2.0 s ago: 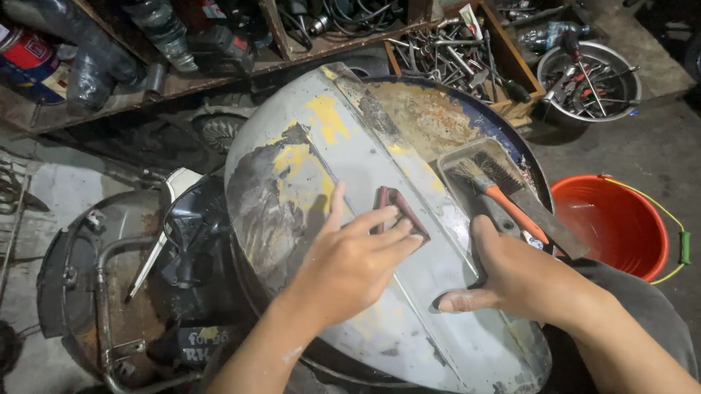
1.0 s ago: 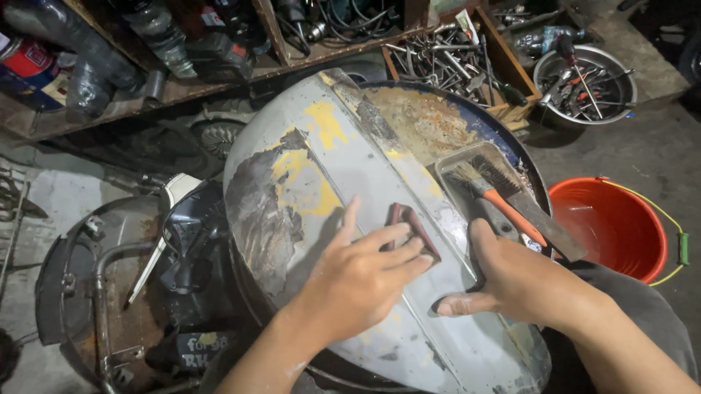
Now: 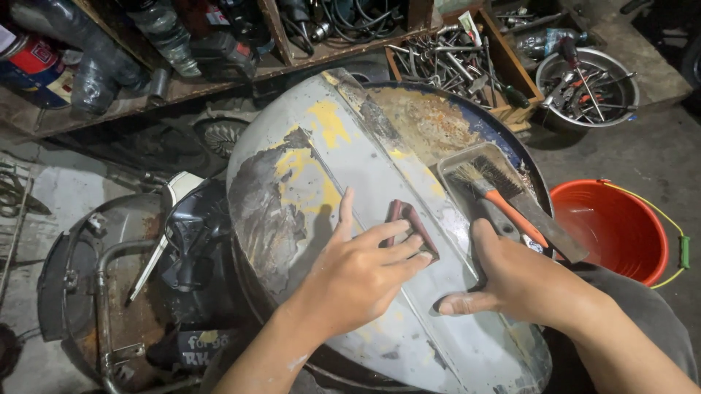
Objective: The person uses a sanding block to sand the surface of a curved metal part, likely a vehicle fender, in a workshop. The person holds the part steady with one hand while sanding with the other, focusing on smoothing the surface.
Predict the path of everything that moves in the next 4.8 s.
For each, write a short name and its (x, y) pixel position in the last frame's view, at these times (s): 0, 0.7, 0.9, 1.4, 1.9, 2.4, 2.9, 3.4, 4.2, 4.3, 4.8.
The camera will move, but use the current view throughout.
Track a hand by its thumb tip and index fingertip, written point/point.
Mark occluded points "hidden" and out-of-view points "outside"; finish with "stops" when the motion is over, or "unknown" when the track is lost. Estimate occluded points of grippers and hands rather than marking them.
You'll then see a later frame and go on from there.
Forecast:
folded maroon sandpaper: (407, 224) (401, 218) (390, 214) (386, 206) (379, 201) (361, 189) (347, 177) (344, 175) stops
left hand: (411, 269)/(426, 263) (403, 264)/(417, 257) (394, 260)/(417, 245) (381, 242)/(412, 236) (376, 241)/(401, 234) (349, 232)/(381, 220) (338, 219)/(369, 203) (320, 217)/(360, 206) (317, 221)/(346, 221) (320, 220)/(344, 226) (316, 219)/(354, 211)

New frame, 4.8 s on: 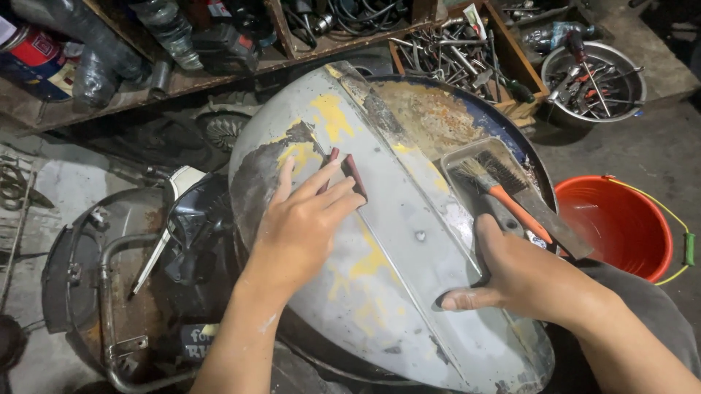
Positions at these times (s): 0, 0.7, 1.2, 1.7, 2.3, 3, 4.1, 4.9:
folded maroon sandpaper: (344, 172) (343, 168) (343, 169) (352, 176) (369, 191) (375, 198) (371, 200) (366, 197)
left hand: (319, 213)/(357, 206) (323, 209)/(352, 204) (319, 211)/(349, 210) (314, 222)/(352, 219) (330, 226)/(362, 239) (340, 231)/(369, 242) (348, 237)/(377, 239) (355, 247)/(369, 238)

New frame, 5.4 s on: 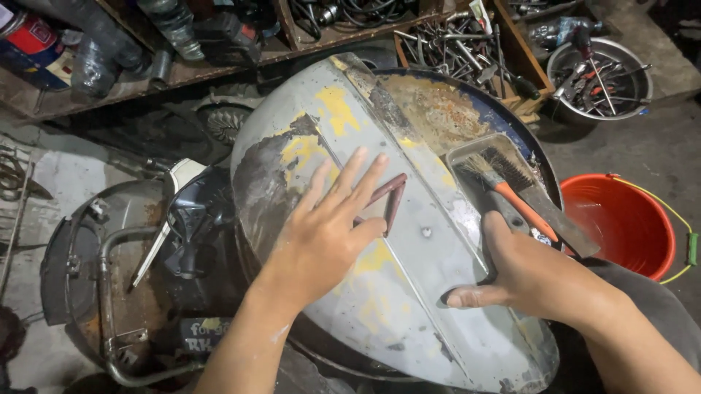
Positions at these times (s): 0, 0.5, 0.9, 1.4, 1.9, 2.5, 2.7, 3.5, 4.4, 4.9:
folded maroon sandpaper: (388, 195) (395, 197) (386, 186) (395, 195) (401, 202) (403, 200) (411, 206) (416, 228) stops
left hand: (382, 222)/(368, 232) (383, 223)/(375, 224) (377, 216)/(370, 219) (380, 230)/(380, 233) (393, 240)/(391, 241) (391, 228)/(378, 234) (398, 239)/(396, 234) (386, 247)/(396, 242) (390, 244)/(373, 271) (399, 249)/(379, 260)

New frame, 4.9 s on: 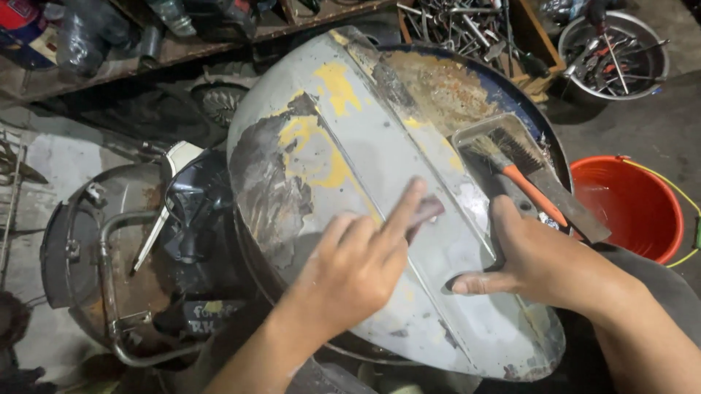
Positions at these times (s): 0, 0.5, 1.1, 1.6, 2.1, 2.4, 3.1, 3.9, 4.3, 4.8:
folded maroon sandpaper: (421, 214) (425, 224) (418, 214) (419, 222) (420, 225) (431, 240) (432, 244) (434, 245) (428, 236) (431, 244)
left hand: (402, 234)/(381, 246) (407, 239)/(389, 250) (394, 229)/(376, 253) (398, 246)/(401, 234) (401, 237)/(390, 248) (402, 245)/(397, 258) (418, 259)/(401, 256) (406, 249)/(395, 265) (411, 253)/(397, 250) (403, 248)/(391, 267)

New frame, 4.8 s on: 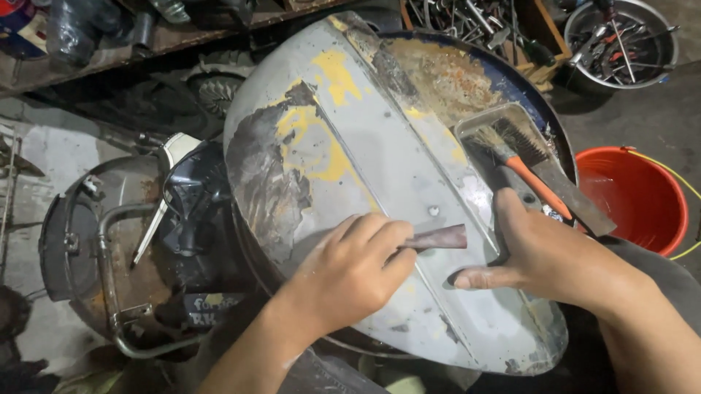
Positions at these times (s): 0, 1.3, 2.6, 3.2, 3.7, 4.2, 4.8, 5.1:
folded maroon sandpaper: (434, 239) (440, 251) (429, 231) (440, 245) (410, 207) (427, 226) (425, 220) (419, 212)
left hand: (404, 243)/(392, 263) (420, 266)/(411, 259) (403, 237)/(394, 254) (421, 259)/(415, 254) (391, 221)/(389, 223) (400, 227)/(402, 240) (411, 245)/(405, 234) (405, 228)/(394, 229)
right hand: (457, 286)/(512, 243) (465, 306)/(509, 240) (463, 305)/(482, 179) (460, 305)/(481, 165) stops

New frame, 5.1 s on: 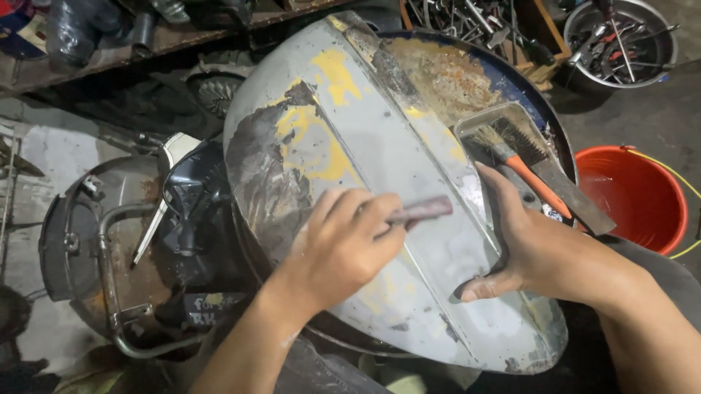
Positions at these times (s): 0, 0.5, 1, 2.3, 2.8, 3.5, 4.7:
folded maroon sandpaper: (418, 211) (399, 195) (409, 203) (422, 227) (421, 230) (418, 222) (401, 197)
left hand: (405, 227)/(393, 229) (390, 203)/(386, 209) (386, 203)/(400, 196) (411, 215)/(412, 209) (412, 217)/(408, 215) (406, 212)/(408, 206) (386, 226)/(397, 209)

